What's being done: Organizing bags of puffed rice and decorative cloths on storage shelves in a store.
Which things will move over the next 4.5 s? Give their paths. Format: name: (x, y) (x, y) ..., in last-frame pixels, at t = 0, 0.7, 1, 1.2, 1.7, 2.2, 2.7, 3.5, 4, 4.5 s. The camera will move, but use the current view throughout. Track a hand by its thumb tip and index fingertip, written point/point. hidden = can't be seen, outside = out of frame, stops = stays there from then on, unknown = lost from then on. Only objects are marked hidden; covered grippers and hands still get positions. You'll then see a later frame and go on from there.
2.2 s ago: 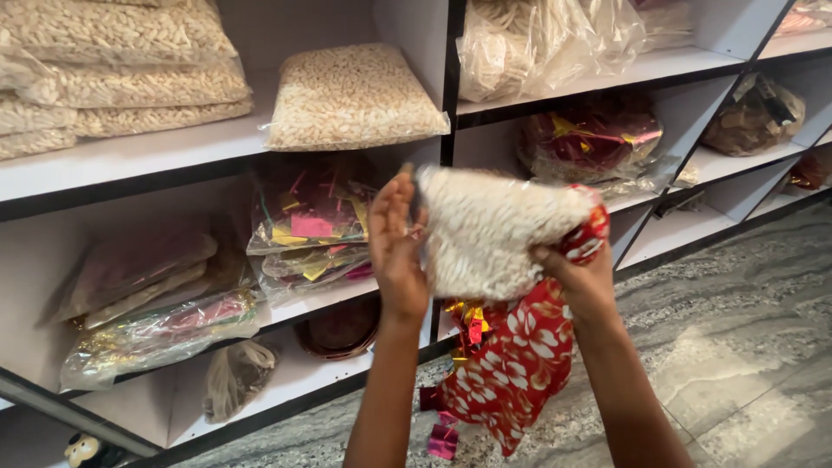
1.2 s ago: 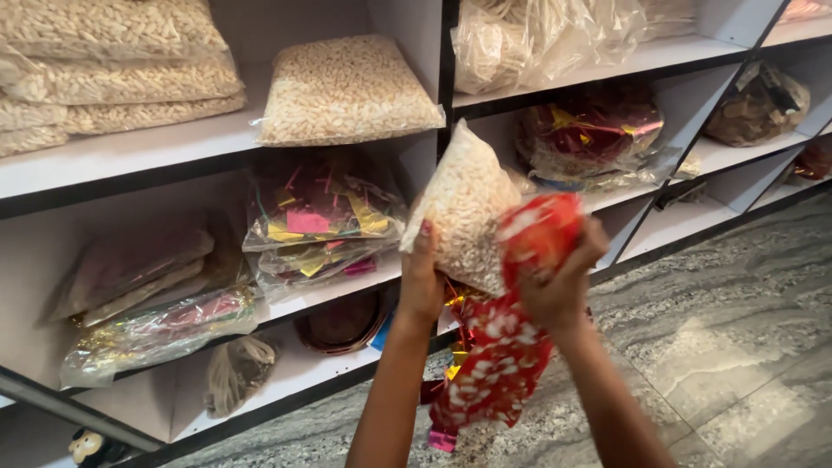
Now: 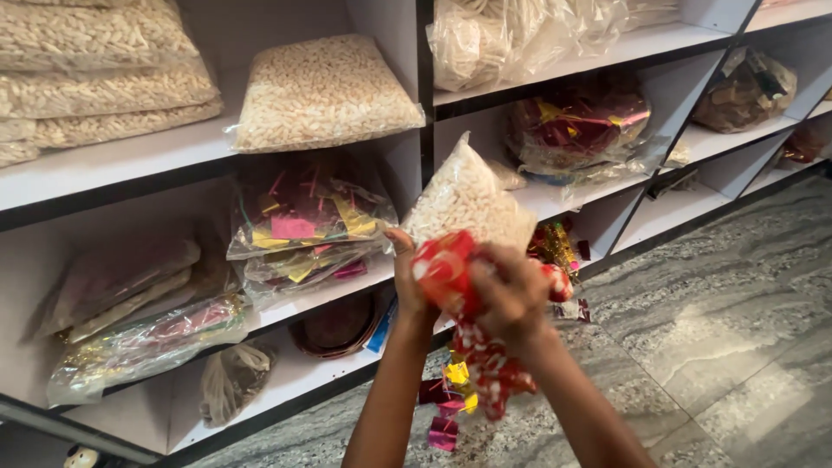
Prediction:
small bag of puffed rice: (468, 218) (451, 215) (482, 205) (481, 222) (489, 228) (495, 230) (491, 241) (466, 225) (451, 216) (434, 204)
red floral cloth: (478, 319) (506, 321) (524, 319) (539, 313) (512, 307) (533, 305) (553, 294) (515, 312) (537, 298) (505, 312)
left hand: (388, 238)/(456, 238) (359, 241)/(397, 202) (412, 227)/(391, 176) (438, 267)/(415, 197) (477, 263)/(458, 212) (479, 269)/(462, 215) (470, 277)/(477, 222) (451, 243)/(434, 217) (427, 231)/(416, 212) (412, 227)/(395, 202)
right hand: (451, 283)/(465, 268) (509, 238)/(519, 230) (535, 231)/(554, 208) (546, 229)/(561, 196) (545, 227)/(596, 208) (564, 211)/(593, 190) (560, 220)/(577, 194) (527, 228)/(558, 203) (534, 242)/(563, 206) (521, 226)/(548, 204)

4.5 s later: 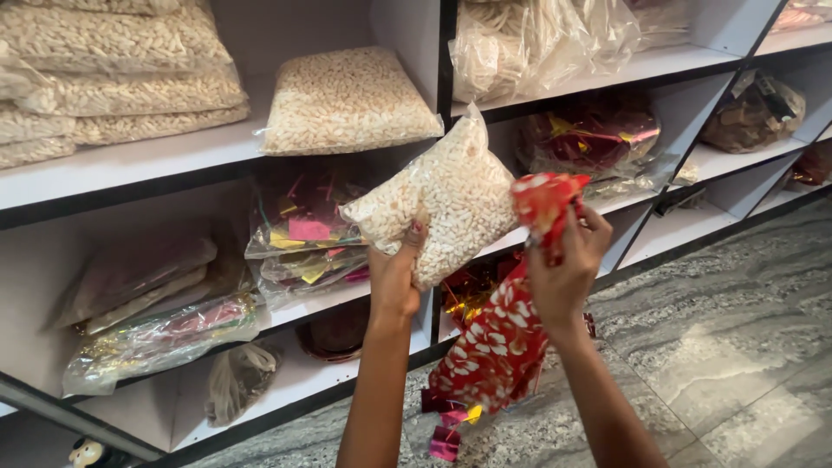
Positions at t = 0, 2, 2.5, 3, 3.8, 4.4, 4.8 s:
small bag of puffed rice: (442, 205) (470, 221) (468, 221) (471, 224) (473, 229) (606, 173) (523, 190)
red floral cloth: (510, 312) (503, 343) (501, 345) (503, 347) (464, 331) (427, 252) (393, 233)
left hand: (420, 227)/(403, 203) (414, 230)/(424, 205) (412, 230)/(422, 206) (417, 231)/(424, 205) (423, 235)/(415, 206) (363, 214)/(379, 204) (324, 216)/(347, 205)

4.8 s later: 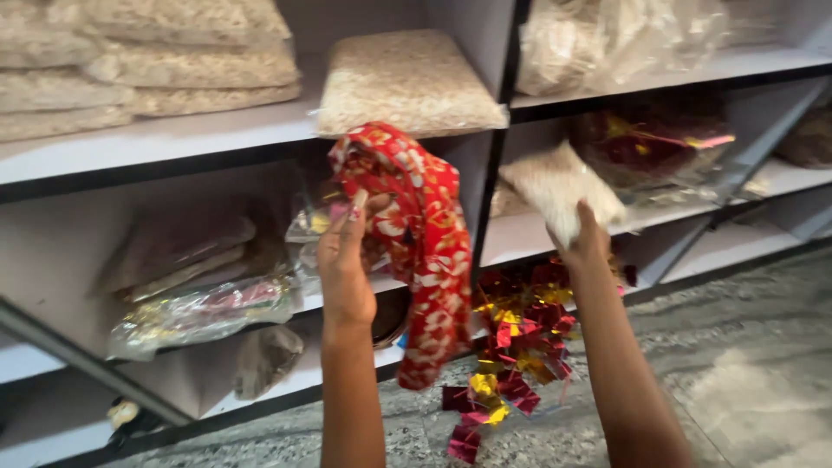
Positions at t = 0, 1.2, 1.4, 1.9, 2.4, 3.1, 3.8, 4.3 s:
large bag of puffed rice: (406, 85) (351, 86) (363, 99) (440, 218) (496, 229) (420, 231) (462, 218) (543, 208)
red floral cloth: (426, 234) (362, 269) (384, 271) (463, 377) (456, 343) (654, 276) (501, 338) (559, 318)
left hand: (356, 212)/(380, 201) (253, 214)/(318, 183) (300, 208)/(337, 182) (399, 224)/(422, 203) (429, 221)/(449, 202) (404, 219)/(415, 197) (445, 226)/(457, 209) (506, 202)/(516, 191)
right hand: (581, 201)/(576, 203) (449, 119)/(428, 89) (487, 135)/(468, 103) (549, 272)/(551, 273) (582, 270)/(594, 246) (710, 227)/(775, 196) (479, 280)/(480, 261) (540, 240)/(581, 217)

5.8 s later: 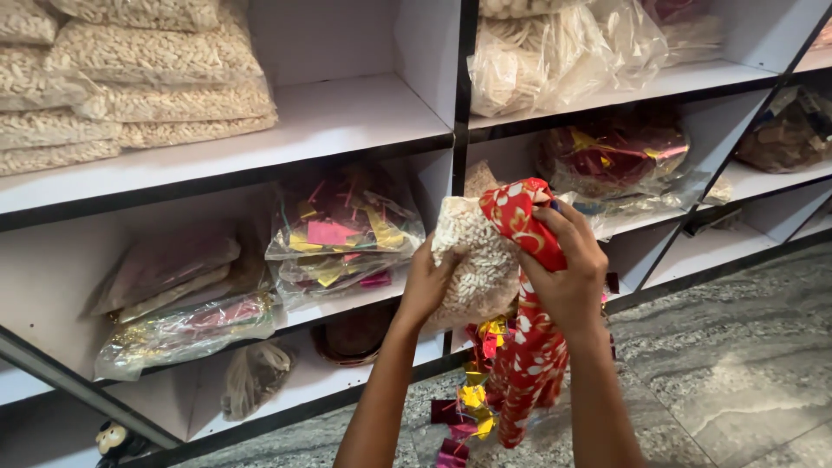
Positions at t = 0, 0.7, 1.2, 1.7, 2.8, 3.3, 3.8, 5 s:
large bag of puffed rice: (473, 260) (475, 265) (474, 261) (476, 258) (474, 250) (479, 254) (486, 261) (431, 219)
red floral cloth: (533, 312) (538, 311) (547, 315) (555, 311) (582, 312) (574, 312) (540, 312) (504, 341)
left hand: (460, 248)/(460, 231) (465, 254)/(460, 234) (464, 251)/(458, 230) (458, 248)/(451, 230) (435, 242)/(437, 224) (445, 245)/(444, 227) (443, 245)/(454, 250) (360, 226)/(394, 208)
right hand: (515, 248)/(538, 210) (514, 255)/(527, 218) (525, 253)/(534, 216) (546, 244)/(556, 210) (594, 232)/(617, 198) (573, 238)/(592, 203) (562, 226)/(597, 202) (516, 256)/(532, 236)

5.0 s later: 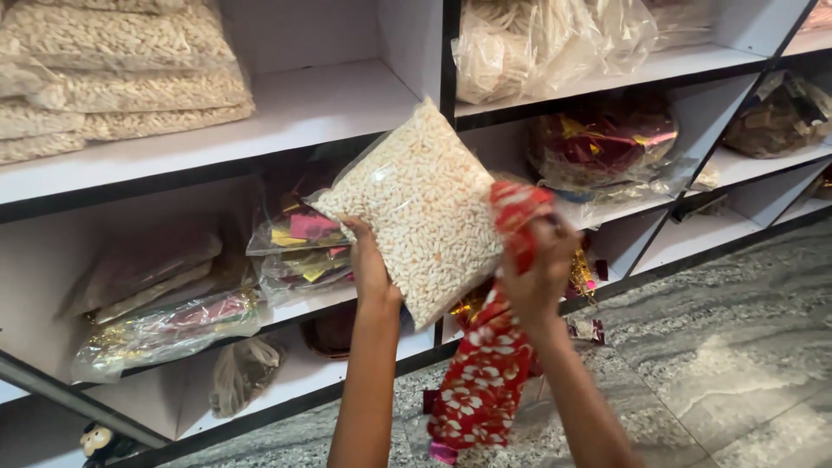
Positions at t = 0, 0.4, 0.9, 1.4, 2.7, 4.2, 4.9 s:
large bag of puffed rice: (419, 212) (407, 202) (400, 200) (402, 193) (399, 204) (437, 213) (476, 200)
red floral cloth: (494, 331) (556, 290) (545, 322) (530, 320) (530, 298) (527, 289) (498, 344)
left hand: (345, 221)/(381, 201) (336, 221)/(358, 203) (342, 232)/(352, 213) (358, 235)/(350, 220) (323, 220)/(348, 201) (432, 243)/(456, 230) (450, 248)/(463, 245)
right hand: (505, 246)/(520, 226) (541, 248)/(556, 204) (534, 255)/(539, 210) (514, 268)/(514, 221) (549, 229)/(570, 204) (448, 285)/(491, 233) (445, 296)/(451, 248)

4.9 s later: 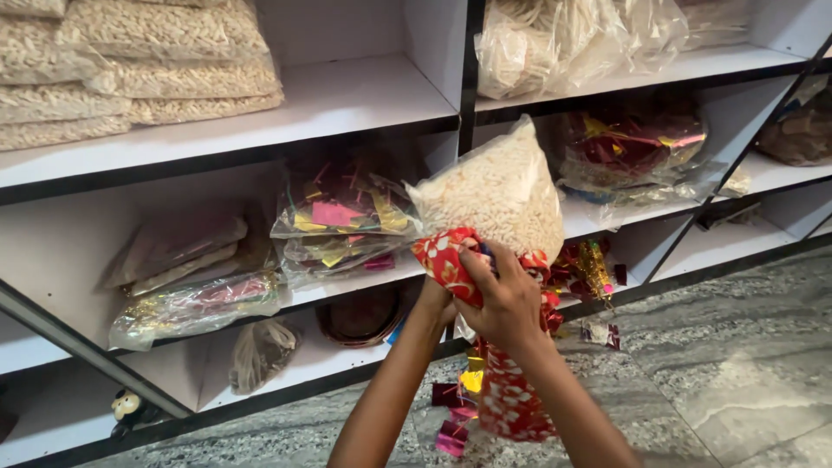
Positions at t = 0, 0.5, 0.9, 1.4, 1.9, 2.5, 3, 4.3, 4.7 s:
large bag of puffed rice: (494, 202) (488, 240) (478, 227) (478, 238) (484, 249) (459, 225) (429, 205) (467, 220) (447, 201)
red floral cloth: (507, 344) (524, 312) (520, 289) (510, 282) (518, 292) (507, 293) (484, 312) (569, 282) (552, 301)
left hand: (465, 248)/(478, 245) (449, 237)/(470, 224) (443, 223)/(465, 213) (455, 237)/(467, 229) (461, 242)/(463, 233) (419, 226)/(438, 221) (385, 228)/(408, 201) (426, 249)/(416, 215) (432, 238)/(413, 207)
right hand: (457, 294)/(466, 247) (556, 226)/(595, 194) (531, 200)/(565, 161) (472, 255)/(488, 230) (525, 228)/(546, 202) (521, 216)/(550, 188) (519, 226)/(490, 228) (602, 209)/(664, 183) (519, 231)/(542, 197)

